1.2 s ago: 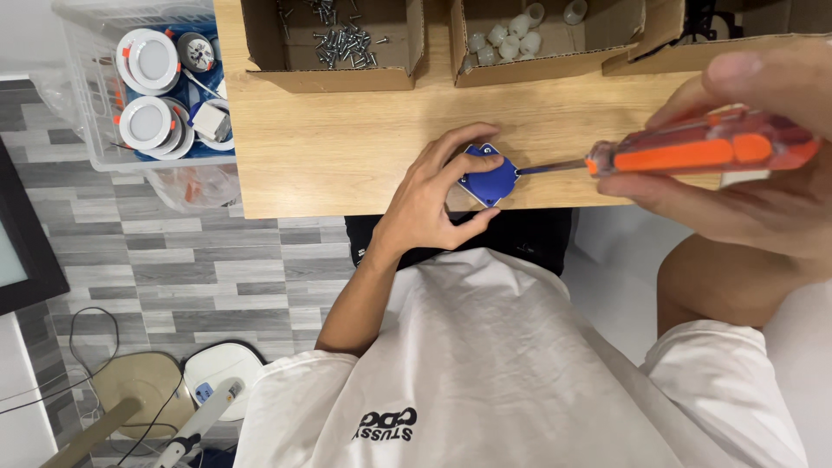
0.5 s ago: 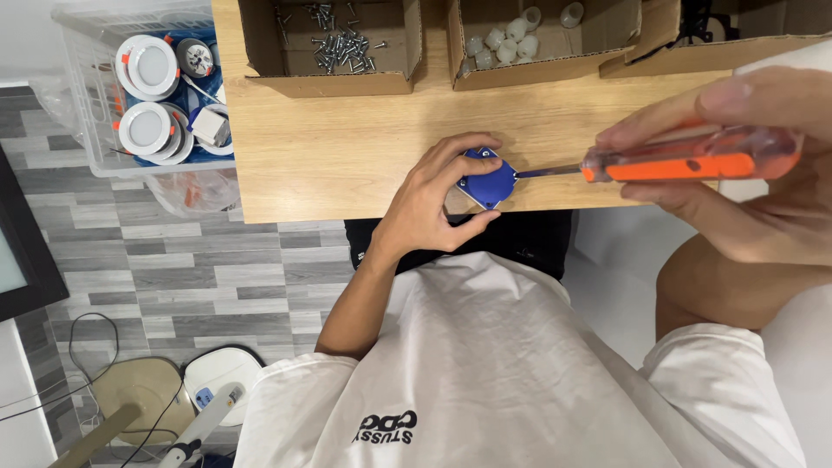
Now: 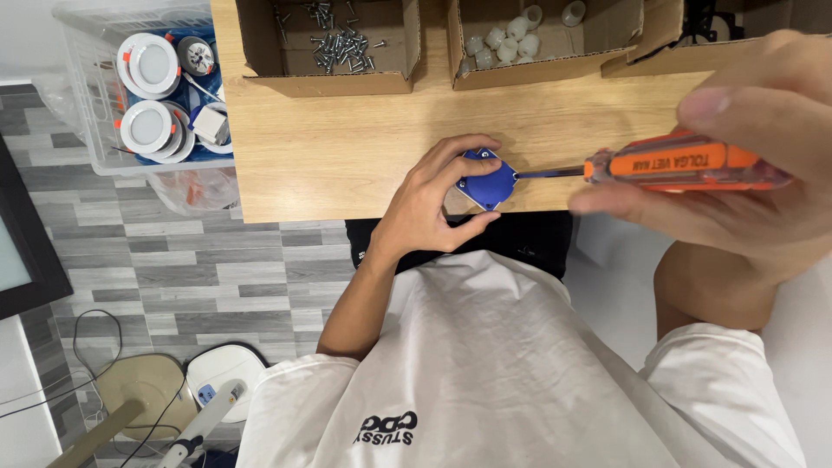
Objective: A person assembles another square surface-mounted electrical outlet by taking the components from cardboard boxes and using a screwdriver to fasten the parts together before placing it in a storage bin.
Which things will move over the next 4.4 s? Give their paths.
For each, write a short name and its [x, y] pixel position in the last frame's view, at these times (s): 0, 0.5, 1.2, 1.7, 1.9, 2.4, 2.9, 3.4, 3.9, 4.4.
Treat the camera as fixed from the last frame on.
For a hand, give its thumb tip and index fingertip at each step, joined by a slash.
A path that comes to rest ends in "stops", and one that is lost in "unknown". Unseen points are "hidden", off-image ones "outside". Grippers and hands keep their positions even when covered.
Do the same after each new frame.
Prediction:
orange-handled screwdriver: [660, 165] [672, 156] [660, 172] [653, 168] [650, 158] [661, 150] [647, 147] [647, 178] [645, 188] [663, 175]
right hand: [578, 200]/[706, 104] [606, 185]/[655, 130] [663, 186]/[661, 138] [601, 145]/[667, 111] [573, 188]/[682, 79] [604, 186]/[700, 61] [587, 195]/[696, 61] [573, 200]/[662, 142] [640, 187]/[620, 160] [560, 197]/[683, 178]

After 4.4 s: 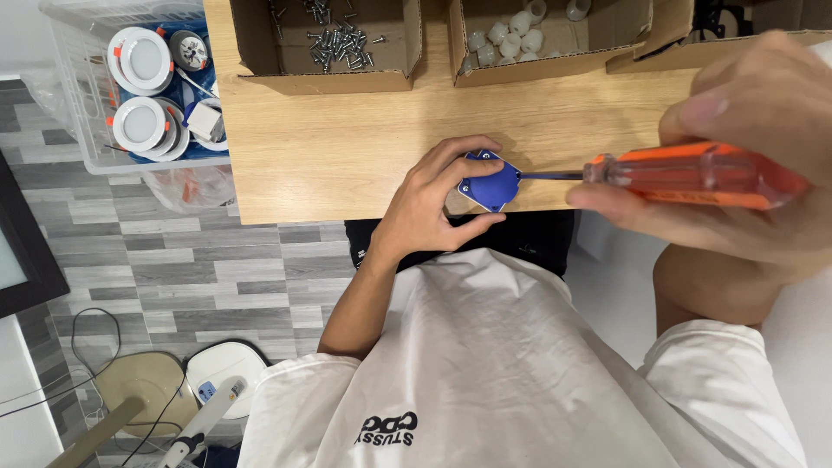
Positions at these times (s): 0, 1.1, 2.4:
orange-handled screwdriver: [668, 174] [649, 185] [646, 187]
right hand: [562, 197]/[690, 177] [556, 188]/[659, 146] [671, 168]/[610, 180]

